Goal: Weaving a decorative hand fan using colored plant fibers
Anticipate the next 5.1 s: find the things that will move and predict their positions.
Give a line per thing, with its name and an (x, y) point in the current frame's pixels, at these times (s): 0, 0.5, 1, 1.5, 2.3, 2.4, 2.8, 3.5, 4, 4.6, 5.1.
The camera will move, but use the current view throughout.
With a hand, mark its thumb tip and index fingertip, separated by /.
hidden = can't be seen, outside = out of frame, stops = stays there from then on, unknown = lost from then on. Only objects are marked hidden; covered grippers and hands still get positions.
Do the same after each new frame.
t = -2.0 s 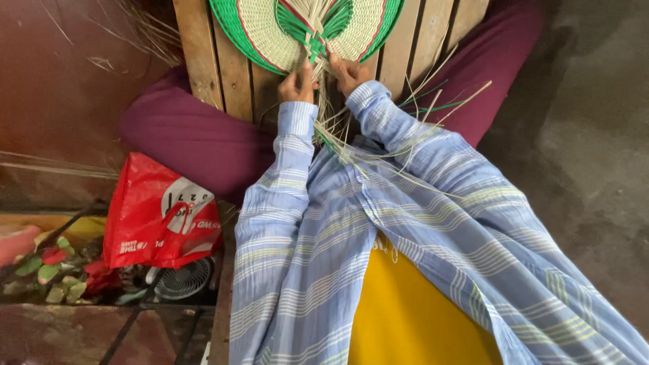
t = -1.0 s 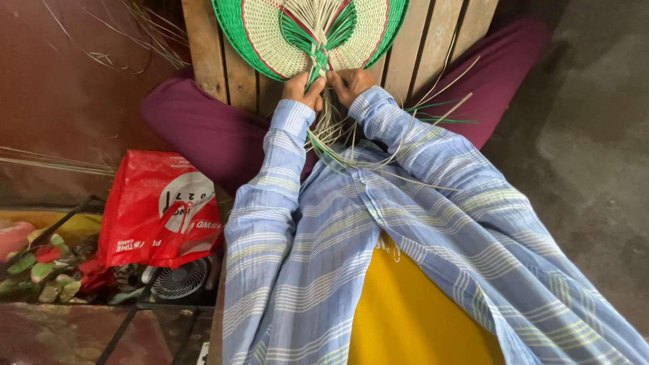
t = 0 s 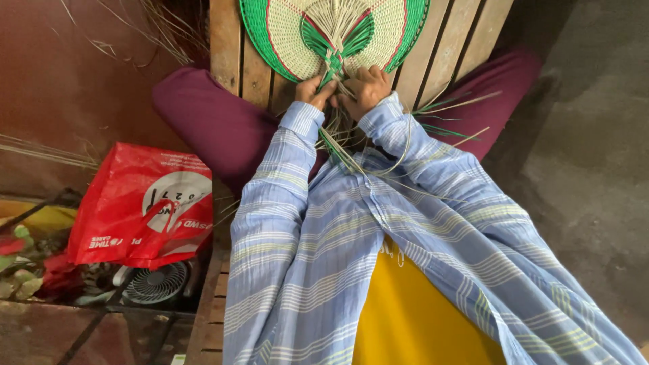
left hand: (335, 82)/(335, 96) (332, 73)/(333, 83) (333, 82)/(328, 89) (335, 73)/(331, 66) (342, 81)/(337, 92) (342, 82)/(338, 90) (340, 80)/(334, 93) (338, 75)/(334, 90) (344, 78)/(337, 87) (341, 70)/(327, 98) (341, 70)/(332, 91)
right hand: (339, 94)/(347, 90) (335, 81)/(344, 91) (308, 51)/(304, 57) (348, 83)/(346, 64) (348, 93)/(353, 93) (347, 92)/(355, 95) (352, 79)/(353, 72) (346, 84)/(355, 82) (334, 70)/(336, 66) (353, 82)/(360, 86) (608, 104)/(620, 110)

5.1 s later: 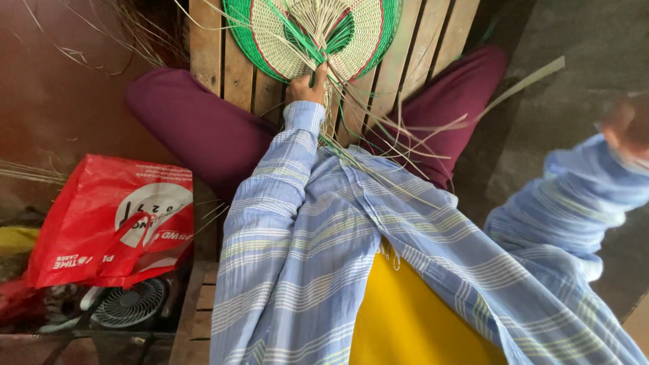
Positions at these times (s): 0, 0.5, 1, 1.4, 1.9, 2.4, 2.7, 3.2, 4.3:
green and cream woven hand fan: (317, 30) (321, 18) (324, 14) (325, 17) (323, 19) (323, 19) (325, 19) (323, 17) (328, 22)
left hand: (325, 66)/(315, 88) (328, 59)/(321, 80) (331, 65)/(320, 79) (329, 63)/(324, 81) (330, 75)/(322, 79) (325, 80)/(330, 85) (334, 81)/(333, 92) (328, 74)/(326, 86) (328, 75)/(328, 83)
right hand: (577, 94)/(588, 99) (334, 62)/(340, 62) (340, 67)/(340, 75) (325, 106)/(323, 110) (327, 91)/(329, 96) (335, 67)/(337, 74) (337, 76)/(335, 76) (337, 61)/(338, 76) (331, 83)/(335, 87)

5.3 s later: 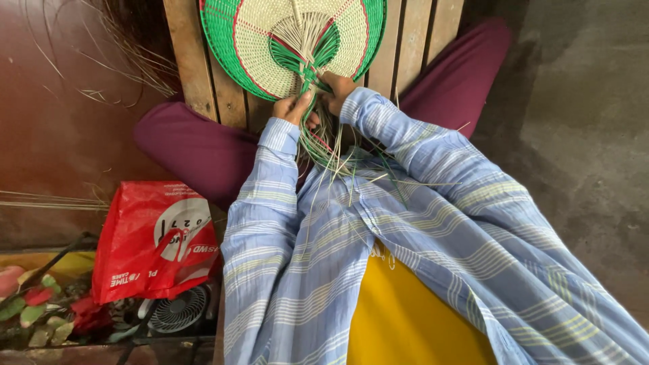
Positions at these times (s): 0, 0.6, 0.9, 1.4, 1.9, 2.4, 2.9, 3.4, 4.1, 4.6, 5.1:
left hand: (313, 96)/(312, 112) (315, 94)/(311, 101) (309, 92)/(311, 102) (306, 92)/(309, 96) (296, 91)/(292, 90) (292, 83)/(298, 94) (286, 85)/(284, 96) (334, 122)/(331, 130) (310, 102)/(305, 106) (314, 95)/(305, 104) (316, 109)/(306, 101)
right hand: (317, 96)/(315, 83) (314, 95)/(316, 90) (324, 93)/(317, 82) (319, 87)/(312, 76) (307, 92)/(313, 71) (311, 67)/(314, 78) (299, 82)/(312, 86) (316, 94)/(314, 80) (319, 95)/(321, 104) (323, 100)/(325, 107) (325, 98)/(328, 102)

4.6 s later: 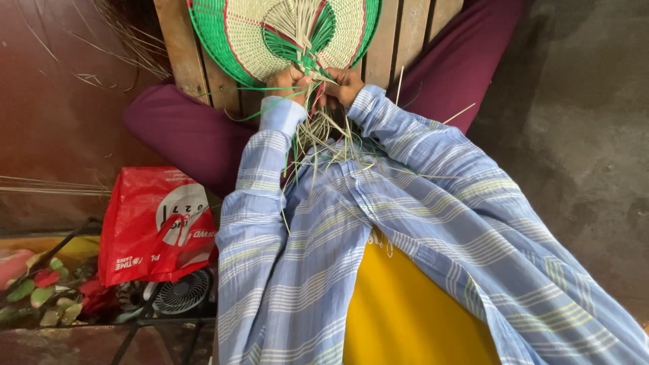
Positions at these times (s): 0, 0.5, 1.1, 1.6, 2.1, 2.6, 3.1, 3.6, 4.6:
green and cream woven hand fan: (296, 28) (302, 31) (302, 35) (305, 44) (305, 43) (306, 42) (298, 31) (292, 29) (286, 36)
left hand: (308, 78)/(299, 87) (312, 93)/(301, 85) (318, 94)/(315, 97) (304, 88)/(322, 101) (309, 83)/(322, 99) (318, 100)/(317, 99) (304, 86)/(307, 89) (320, 90)/(311, 94) (311, 90)/(305, 102)
right hand: (317, 83)/(319, 91) (319, 81)/(322, 85) (321, 87)/(319, 83) (327, 95)/(327, 91) (326, 94)/(325, 90) (325, 94)/(325, 91) (320, 90)/(318, 78) (322, 90)/(314, 77) (311, 94)/(310, 81)

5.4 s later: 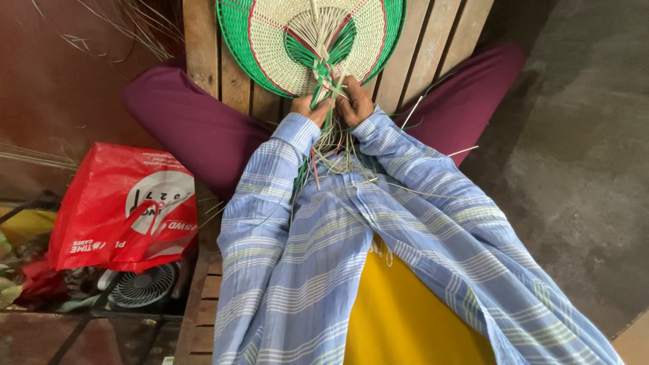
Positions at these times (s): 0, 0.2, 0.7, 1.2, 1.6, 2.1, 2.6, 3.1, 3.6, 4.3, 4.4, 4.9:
green and cream woven hand fan: (317, 39) (318, 38) (324, 39) (334, 37) (324, 48) (325, 48) (325, 40) (322, 40) (329, 44) (331, 47) (332, 48) (334, 52)
left hand: (331, 101)/(327, 110) (328, 105)/(327, 110) (328, 92)/(332, 106) (326, 91)/(332, 116) (330, 105)/(328, 123) (335, 111)/(329, 113) (333, 101)/(329, 107) (328, 91)/(327, 99) (328, 99)/(330, 97) (332, 90)/(330, 102) stops
right hand: (338, 93)/(334, 85) (337, 93)/(337, 79) (346, 88)/(339, 84) (350, 91)/(342, 80) (352, 97)/(343, 92) (353, 95)/(345, 92) (345, 96)/(343, 88) (335, 101)/(340, 98) (329, 92)/(329, 89) (339, 88)/(343, 89) (340, 89)/(344, 90) (346, 112)/(347, 113)

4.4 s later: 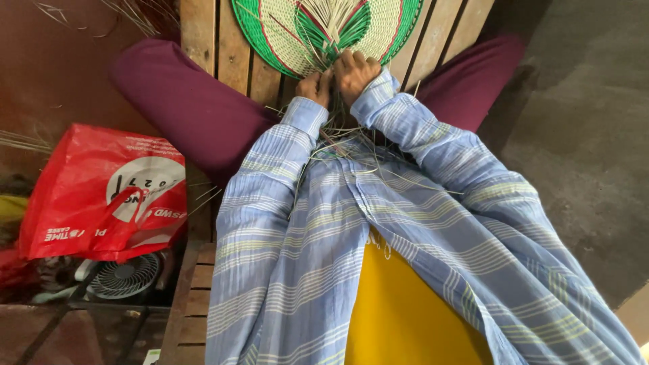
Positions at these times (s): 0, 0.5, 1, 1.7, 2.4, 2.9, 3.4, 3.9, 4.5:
left hand: (328, 72)/(326, 87) (329, 74)/(331, 85) (333, 73)/(333, 86) (336, 74)/(329, 76) (335, 71)/(325, 86) (334, 69)/(328, 72) (337, 69)/(328, 80) (341, 77)/(340, 82) (330, 79)/(332, 85)
right hand: (338, 70)/(342, 71) (343, 96)/(344, 97) (354, 72)/(346, 68) (346, 76)/(354, 79) (353, 33)/(342, 36) (341, 77)/(337, 56) (343, 102)/(337, 104) (318, 131)/(328, 131) (347, 44)/(345, 67)

